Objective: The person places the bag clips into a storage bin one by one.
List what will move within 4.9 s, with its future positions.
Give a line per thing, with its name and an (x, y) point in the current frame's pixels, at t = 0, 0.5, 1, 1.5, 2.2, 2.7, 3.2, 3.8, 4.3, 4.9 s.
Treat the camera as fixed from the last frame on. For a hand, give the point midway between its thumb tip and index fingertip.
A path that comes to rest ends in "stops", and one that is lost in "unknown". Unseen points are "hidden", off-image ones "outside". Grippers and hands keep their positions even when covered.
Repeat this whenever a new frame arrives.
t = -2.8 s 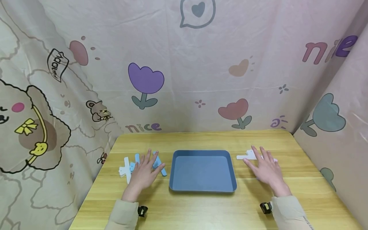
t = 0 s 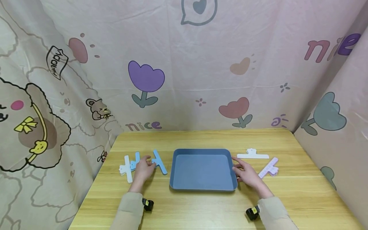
blue bag clip: (159, 162) (159, 162) (159, 162) (160, 162) (161, 157) (173, 153) (191, 157) (209, 165) (214, 167) (221, 169)
left hand: (148, 161) (148, 162) (149, 163) (149, 163) (150, 157) (163, 153) (181, 155) (200, 162) (206, 164) (213, 166)

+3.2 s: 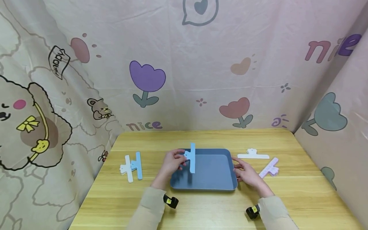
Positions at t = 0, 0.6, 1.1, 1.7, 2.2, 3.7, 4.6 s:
blue bag clip: (192, 157) (209, 165) (215, 167) (221, 169) (223, 170) stops
left hand: (182, 155) (200, 162) (207, 164) (214, 166) (214, 169) (165, 157) (118, 161)

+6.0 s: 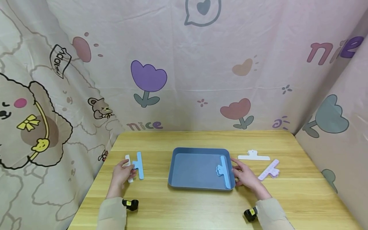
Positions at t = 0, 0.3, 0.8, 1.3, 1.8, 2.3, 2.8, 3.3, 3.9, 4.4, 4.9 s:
blue bag clip: (139, 165) (141, 165) (145, 165) (147, 164) (148, 164) (149, 161) (155, 158) (167, 156) (188, 161) (200, 167) (208, 169)
left hand: (125, 164) (127, 164) (133, 165) (136, 166) (137, 165) (138, 162) (144, 158) (156, 156) (178, 160) (191, 165) (200, 167)

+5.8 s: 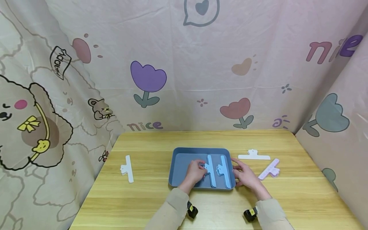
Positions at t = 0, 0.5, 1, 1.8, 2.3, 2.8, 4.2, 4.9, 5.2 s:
white bag clip: (128, 169) (128, 169) (128, 169) (128, 169) (128, 169) (128, 169) (130, 169) (139, 163) (149, 161)
left hand: (204, 168) (205, 169) (201, 166) (155, 155) (119, 160) (112, 168) (117, 170) (127, 164) (137, 161)

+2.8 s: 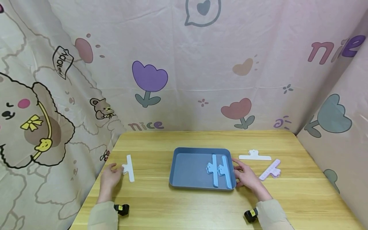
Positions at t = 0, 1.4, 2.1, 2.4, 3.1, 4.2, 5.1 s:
white bag clip: (129, 168) (131, 168) (140, 163) (150, 160) (171, 161) (196, 166) (202, 168)
left hand: (113, 167) (118, 169) (128, 163) (138, 160) (161, 158) (187, 164) (194, 167)

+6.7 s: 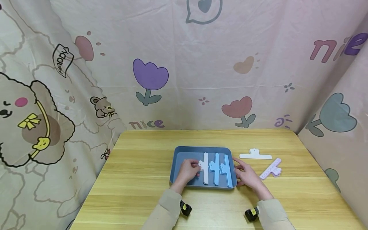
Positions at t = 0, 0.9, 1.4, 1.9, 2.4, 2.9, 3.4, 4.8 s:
left hand: (196, 166) (175, 154) (166, 159) (168, 162) stops

